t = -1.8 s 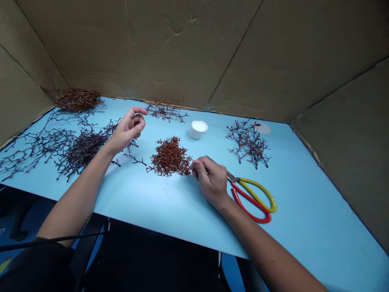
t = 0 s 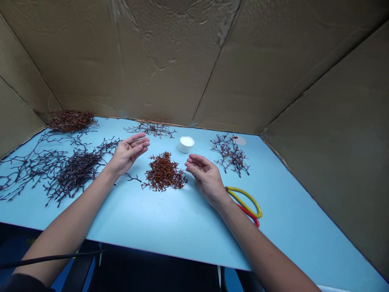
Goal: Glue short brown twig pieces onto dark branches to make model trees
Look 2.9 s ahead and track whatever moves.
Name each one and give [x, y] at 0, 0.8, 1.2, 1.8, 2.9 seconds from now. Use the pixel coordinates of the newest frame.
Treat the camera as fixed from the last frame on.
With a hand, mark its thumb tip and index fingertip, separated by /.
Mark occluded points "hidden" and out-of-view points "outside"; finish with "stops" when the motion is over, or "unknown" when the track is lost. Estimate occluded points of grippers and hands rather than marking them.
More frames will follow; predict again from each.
small white glue cup: [187, 144] [187, 144] [187, 144] [190, 150] [166, 213]
left hand: [144, 146]/[143, 135] [135, 132]/[130, 145] [134, 135]/[131, 144] [131, 133]/[128, 142] [141, 142]/[132, 142]
right hand: [187, 165]/[190, 156] [192, 159]/[189, 159] [187, 151]/[200, 132] [181, 156]/[193, 131] [161, 220]/[163, 191]

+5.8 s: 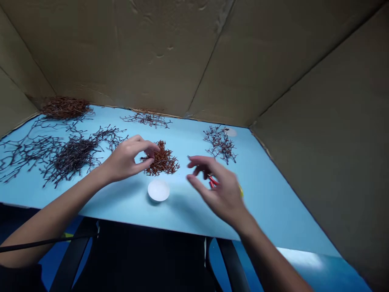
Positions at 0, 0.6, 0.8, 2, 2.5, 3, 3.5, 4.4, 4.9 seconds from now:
dark forked branch: [152, 159] [170, 168] [166, 176] [163, 185] [162, 185] [162, 185] [162, 184] [164, 188] [162, 190]
left hand: [152, 158]/[160, 153] [151, 166]/[155, 165] [152, 172]/[153, 169] [150, 179]/[150, 178] [149, 178]/[149, 178] [149, 177]/[150, 177] stops

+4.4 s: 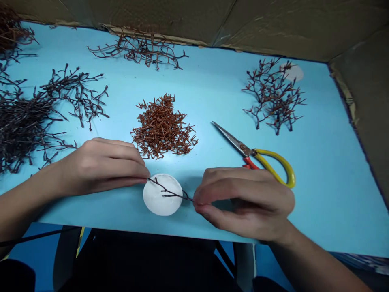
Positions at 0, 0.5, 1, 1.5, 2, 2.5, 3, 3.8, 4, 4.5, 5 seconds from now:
dark forked branch: [169, 191] [165, 193] [168, 192] [168, 193] [167, 191] [164, 194] [162, 195] [168, 183] [168, 173] [173, 159] [170, 158]
left hand: [144, 178]/[149, 181] [142, 174]/[147, 174] [144, 174]/[150, 174] [144, 173]/[150, 174] [145, 171]/[151, 171] [146, 170]/[151, 169] [146, 170]/[152, 169] [143, 166]/[143, 172] [146, 158]/[145, 162] [147, 148]/[148, 153] [151, 149]/[154, 145]
right hand: [193, 201]/[196, 208] [188, 209]/[188, 212] [190, 210]/[189, 218] [190, 212]/[191, 220] [189, 206]/[188, 214] [186, 207]/[181, 208] [185, 205]/[179, 205] [192, 192]/[193, 189] [190, 181]/[187, 178] [198, 165]/[195, 170] [191, 162]/[188, 165]

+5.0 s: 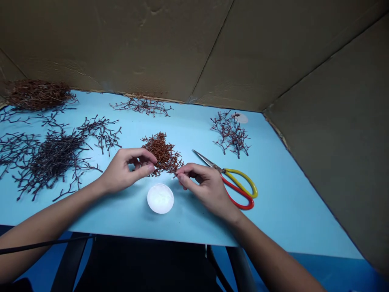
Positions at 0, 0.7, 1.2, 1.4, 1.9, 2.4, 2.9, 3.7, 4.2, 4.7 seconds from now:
dark forked branch: [165, 171] [164, 173] [164, 172] [163, 172] [163, 172] [165, 171] [183, 160] [182, 149] stops
left hand: [154, 165]/[155, 164] [153, 170]/[154, 174] [152, 167]/[151, 171] [151, 167]/[150, 170] [150, 166]/[148, 170] [149, 169]/[147, 172] [149, 163]/[145, 167] [137, 154]/[139, 159] [138, 153]/[137, 160] [141, 162]/[138, 157]
right hand: [178, 174]/[176, 176] [174, 176]/[173, 180] [175, 176]/[173, 179] [174, 176]/[173, 180] [174, 176]/[173, 180] [176, 173]/[175, 176] [186, 164]/[185, 166] [191, 159]/[189, 161] stops

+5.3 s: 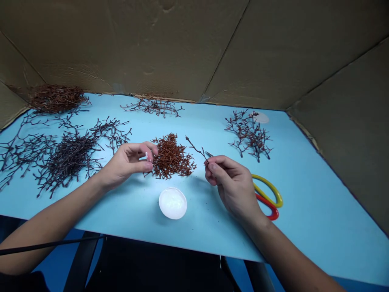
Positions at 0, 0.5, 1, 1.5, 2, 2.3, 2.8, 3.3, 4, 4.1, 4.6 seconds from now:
short brown twig piece: hidden hidden hidden hidden hidden hidden hidden [150, 167] [190, 152] [189, 153] [188, 155]
left hand: [156, 166]/[150, 163] [157, 163]/[154, 160] [154, 158]/[147, 167] [152, 155]/[146, 168] [156, 160]/[152, 159] [150, 148]/[150, 157] [138, 175]/[155, 164] [148, 167]/[154, 154] [193, 151]/[176, 135] [192, 150]/[176, 136] [190, 153]/[175, 137]
right hand: [207, 161]/[206, 165] [207, 161]/[206, 165] [207, 162]/[206, 166] [207, 161]/[205, 165] [206, 162]/[205, 165] [207, 162]/[206, 165] [209, 162]/[207, 164] [209, 161]/[205, 163] [203, 157]/[201, 159] [202, 157]/[200, 159] [197, 158]/[196, 160]

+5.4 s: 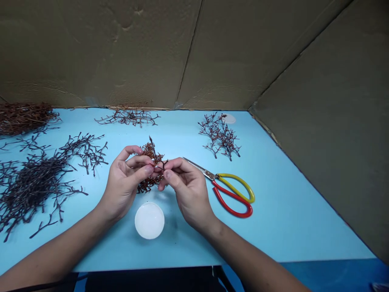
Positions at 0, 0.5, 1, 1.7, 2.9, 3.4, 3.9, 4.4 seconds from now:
dark forked branch: [157, 159] [157, 160] [171, 152] [163, 157] [167, 170] [164, 169] stops
short brown twig piece: [156, 167] [157, 169] [177, 153] [169, 157] [171, 167] stops
short brown twig piece: hidden hidden hidden [129, 174] [150, 164] stops
left hand: [156, 164]/[141, 152] [157, 168]/[142, 153] [136, 170]/[138, 163] [126, 180]/[122, 185] [152, 162]/[148, 165] [153, 162]/[147, 165] [152, 162]/[148, 164] [148, 161]/[146, 165]
right hand: [162, 168]/[164, 170] [161, 170]/[163, 172] [171, 162]/[173, 163] [164, 166]/[168, 167] [168, 172]/[173, 173] stops

